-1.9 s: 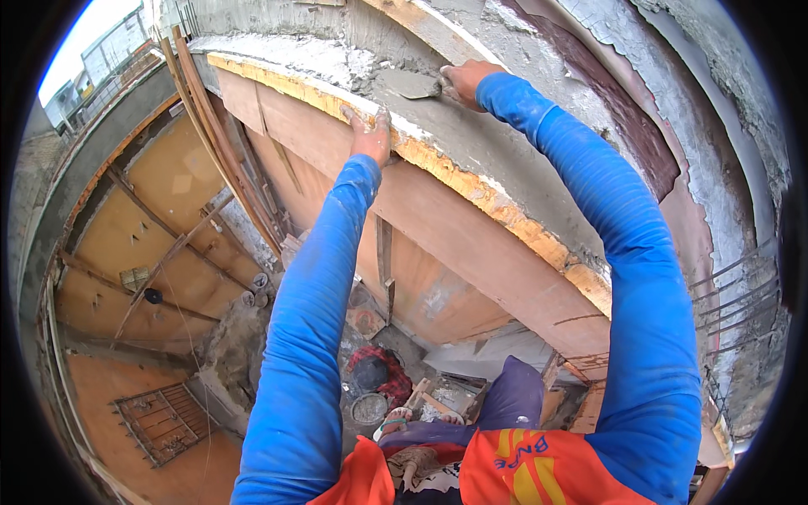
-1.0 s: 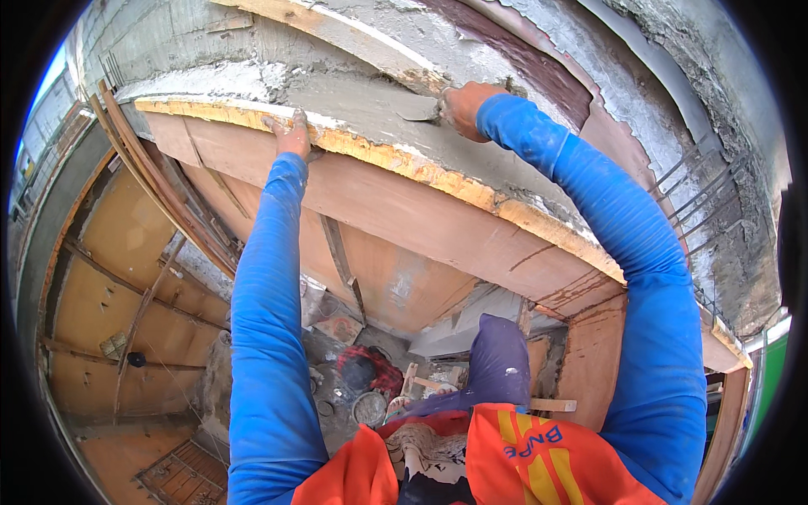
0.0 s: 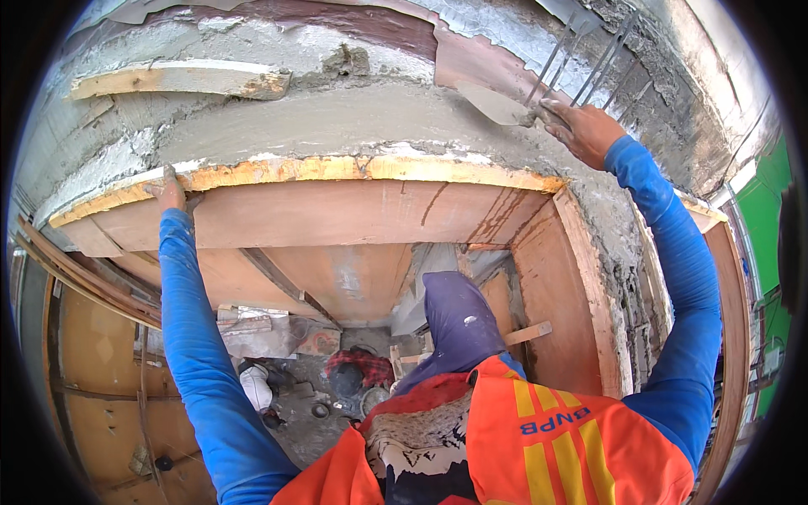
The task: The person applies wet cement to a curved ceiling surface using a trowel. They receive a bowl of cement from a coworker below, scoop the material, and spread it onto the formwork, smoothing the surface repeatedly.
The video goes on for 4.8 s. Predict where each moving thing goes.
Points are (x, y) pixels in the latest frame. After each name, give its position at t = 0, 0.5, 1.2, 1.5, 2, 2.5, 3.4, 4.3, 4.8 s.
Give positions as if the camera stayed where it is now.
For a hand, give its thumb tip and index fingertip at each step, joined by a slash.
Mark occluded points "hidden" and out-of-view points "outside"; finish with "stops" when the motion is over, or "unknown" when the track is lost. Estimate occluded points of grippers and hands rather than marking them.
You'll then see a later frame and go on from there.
pointed steel trowel: (502, 107) (468, 113) (552, 151) (580, 145) (539, 143) (487, 128) (606, 170) (622, 222) (629, 245)
right hand: (551, 127)/(548, 104) (524, 134)/(519, 110) (594, 179)/(591, 153) (618, 172)/(620, 149) (595, 161)/(594, 142) (522, 142)/(524, 126) (634, 189)/(637, 182) (657, 258)/(661, 238) (664, 287)/(668, 257)

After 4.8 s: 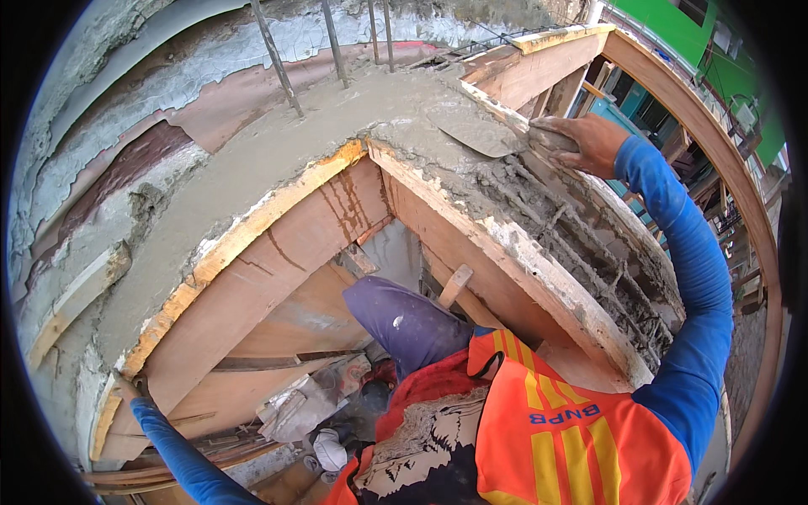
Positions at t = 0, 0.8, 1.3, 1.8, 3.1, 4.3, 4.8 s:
pointed steel trowel: (487, 139) (568, 119) (617, 155) (568, 126) (535, 157) (545, 176) (565, 171)
left hand: (112, 363)/(117, 382) (277, 15)/(257, 18) unknown
right hand: (563, 154)/(546, 116) (614, 161)/(607, 165) (632, 168)/(617, 166) (626, 180)/(619, 165) (583, 221)/(586, 205) (585, 215)/(592, 206) (591, 212)/(599, 204)

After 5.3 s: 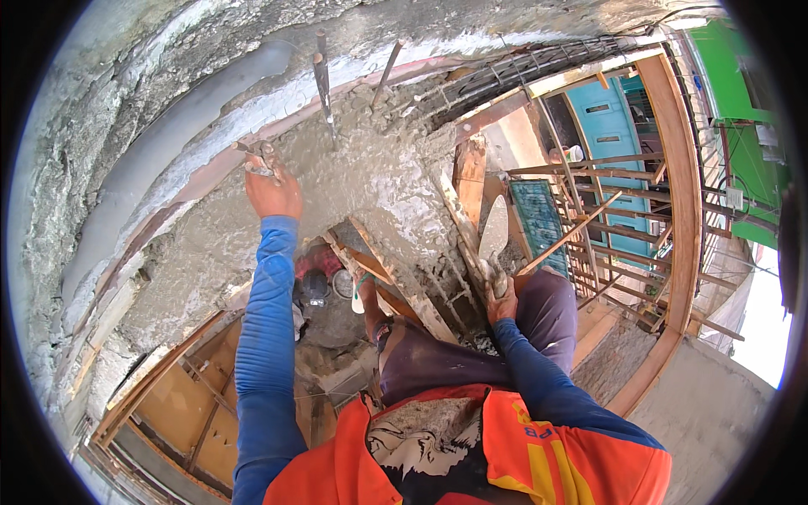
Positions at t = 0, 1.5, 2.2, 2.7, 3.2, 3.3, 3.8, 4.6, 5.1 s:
pointed steel trowel: (494, 232) (430, 238) (454, 215) (460, 227) (466, 177) (473, 128) (465, 89) (460, 98) (460, 98)
left hand: (278, 164)/(265, 150) (211, 205)/(195, 204) (244, 149)/(217, 146) (309, 284)/(282, 276) (437, 406)/(435, 403) (434, 403)/(432, 400) (418, 384)/(416, 381) (391, 372)/(394, 370) (365, 357)/(360, 359)
right hand: (489, 284)/(502, 276) (459, 287)/(472, 250) (466, 276)/(479, 241) (471, 263)/(487, 231) (481, 192)/(487, 175) (483, 145)/(481, 130) (477, 97)/(475, 77) (493, 207)/(499, 186) (501, 208)/(506, 194)

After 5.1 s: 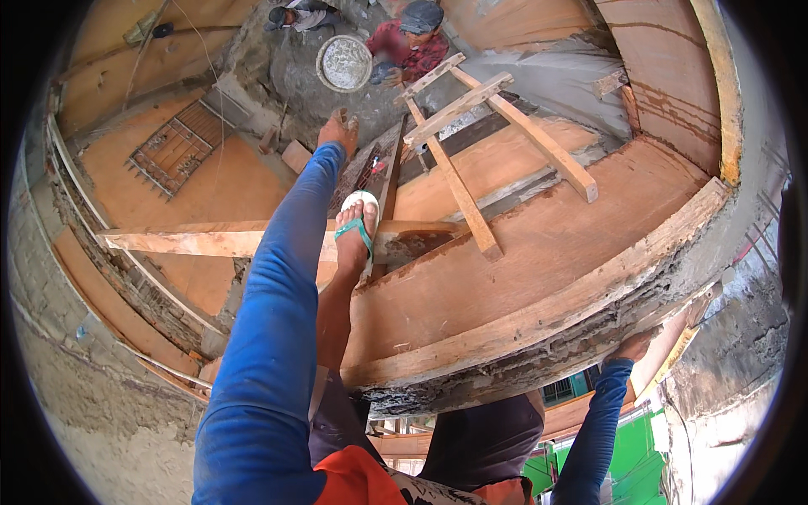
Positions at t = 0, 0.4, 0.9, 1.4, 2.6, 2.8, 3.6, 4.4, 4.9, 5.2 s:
round cement bucket: (343, 63) (326, 78) (321, 106) (531, 468) hidden (670, 499) (646, 500) outside outside hidden
left hand: (356, 120)/(343, 110) (330, 116)/(321, 91) (328, 116)/(315, 100) (316, 259)/(314, 207) (659, 468)/(679, 446) (647, 444)/(664, 424) (614, 395)/(622, 380) (491, 359)/(502, 352) (576, 344)/(584, 332) (603, 327)/(613, 315)
right hand: (659, 328)/(649, 321) (666, 332)/(654, 328) (659, 329)/(648, 321) (631, 302)/(638, 302) (634, 449)/(657, 432) (630, 437)/(656, 423) (620, 443)/(652, 428) (545, 478)/(595, 455) (617, 461)/(669, 436) (644, 445)/(698, 419)

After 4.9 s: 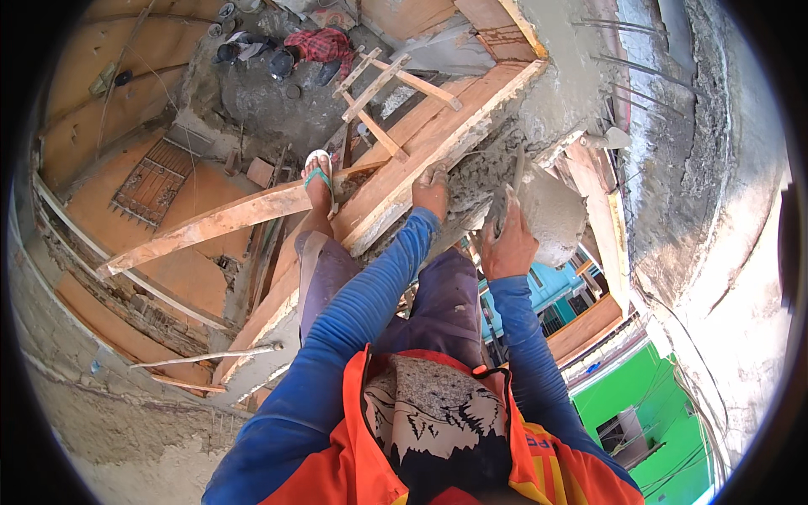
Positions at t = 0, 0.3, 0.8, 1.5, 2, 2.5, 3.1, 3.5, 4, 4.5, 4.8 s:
round cement bucket: (543, 217) (559, 201) (550, 209) (542, 202) (557, 215) (555, 216) (321, 172) (208, 285) (214, 253) hidden hidden
left hand: (442, 167)/(448, 162) (458, 155)/(465, 150) (449, 181)/(456, 176) (458, 170)/(464, 165) (488, 185)/(495, 177) (492, 181)/(498, 172) (302, 219)/(295, 193) (207, 300)/(201, 293) (242, 292)/(242, 288) (245, 293)/(243, 287) (240, 300)/(240, 293)
right hand: (496, 217)/(517, 181) (510, 200)/(533, 163) (501, 206)/(525, 172) (518, 226)/(538, 187) (559, 223)/(582, 185) (559, 218)/(583, 180) (430, 174)/(443, 129) (433, 167)/(434, 123) (463, 185)/(472, 156) (575, 164)/(583, 169) (580, 134)/(586, 141)

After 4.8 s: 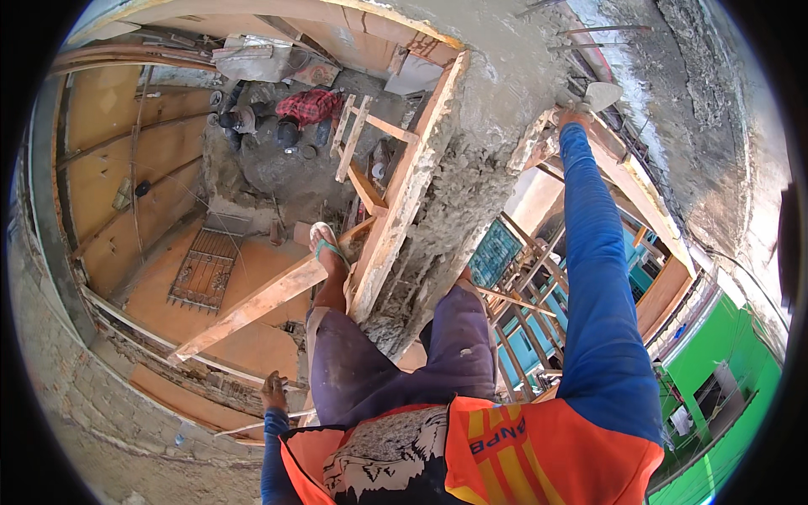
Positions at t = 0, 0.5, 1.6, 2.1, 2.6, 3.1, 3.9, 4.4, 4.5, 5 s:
pointed steel trowel: (600, 96) (587, 133) (473, 217) (455, 236) (518, 193) (480, 199) (475, 207) (484, 175) (490, 172) (466, 228)
left hand: (277, 377)/(277, 371) (285, 361)/(288, 357) (287, 338)/(291, 332) (290, 340)/(295, 334) (292, 340)/(296, 334) (290, 343)/(295, 338) (292, 339)/(295, 332) (293, 342)/(294, 336) (294, 340)/(297, 333) (298, 340)/(301, 334)
right hand: (561, 103)/(572, 107) (563, 199)/(575, 188) (448, 261)/(471, 242) (434, 291)/(462, 271) (510, 264)/(534, 235) (484, 274)/(503, 241) (469, 270)/(491, 239) (516, 243)/(521, 215) (524, 227)/(518, 198) (518, 285)/(517, 261)

